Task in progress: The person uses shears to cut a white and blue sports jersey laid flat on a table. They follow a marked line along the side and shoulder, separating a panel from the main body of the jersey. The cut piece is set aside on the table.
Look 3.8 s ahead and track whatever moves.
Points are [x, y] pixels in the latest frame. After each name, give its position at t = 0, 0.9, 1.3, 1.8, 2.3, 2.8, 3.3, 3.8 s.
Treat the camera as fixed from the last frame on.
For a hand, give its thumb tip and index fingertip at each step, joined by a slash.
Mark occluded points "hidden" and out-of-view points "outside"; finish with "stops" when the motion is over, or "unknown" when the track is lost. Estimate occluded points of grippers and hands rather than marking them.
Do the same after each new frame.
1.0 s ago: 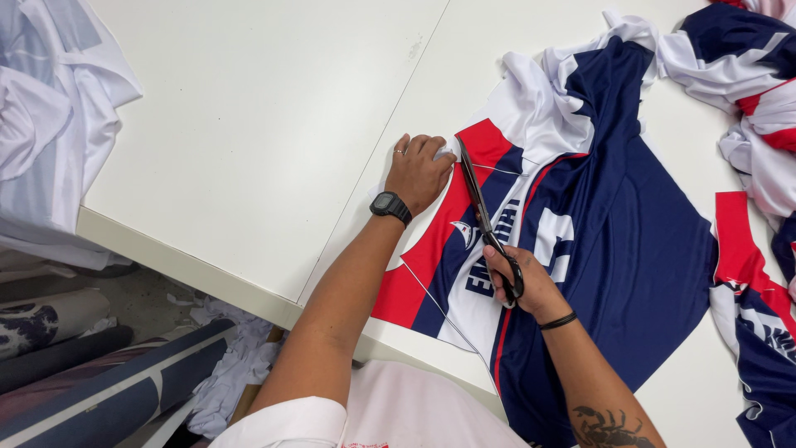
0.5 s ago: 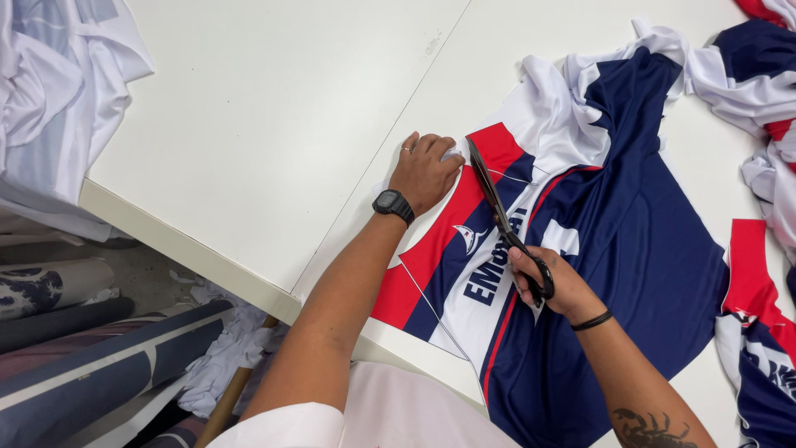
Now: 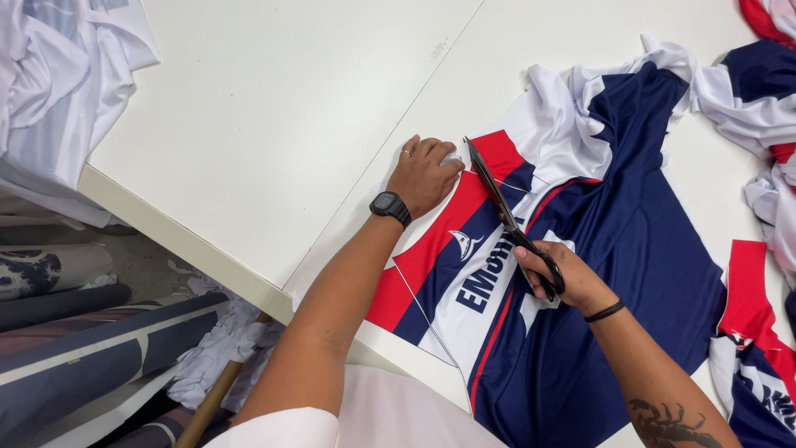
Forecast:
black tailor's shears: [511, 227] [558, 304] [549, 396] [676, 345] [701, 202] [583, 344] [456, 373] [459, 369]
navy, white and red number 17 jersey: [572, 255] [572, 255] [576, 284] [609, 297] [579, 218] [572, 198] [542, 208] [542, 208]
left hand: [455, 177]/[458, 170] [281, 236]/[283, 229] [414, 377]/[436, 342] [530, 241]/[536, 210] [449, 171]/[432, 132] [376, 227]/[374, 197] [377, 242]/[378, 228] [377, 246]/[377, 235]
right hand: [514, 247]/[531, 275] [530, 347]/[571, 339] [543, 423]/[586, 408] [627, 368]/[678, 381] [643, 249]/[696, 252] [549, 394]/[584, 376] [469, 411]/[463, 423] [465, 405]/[463, 416]

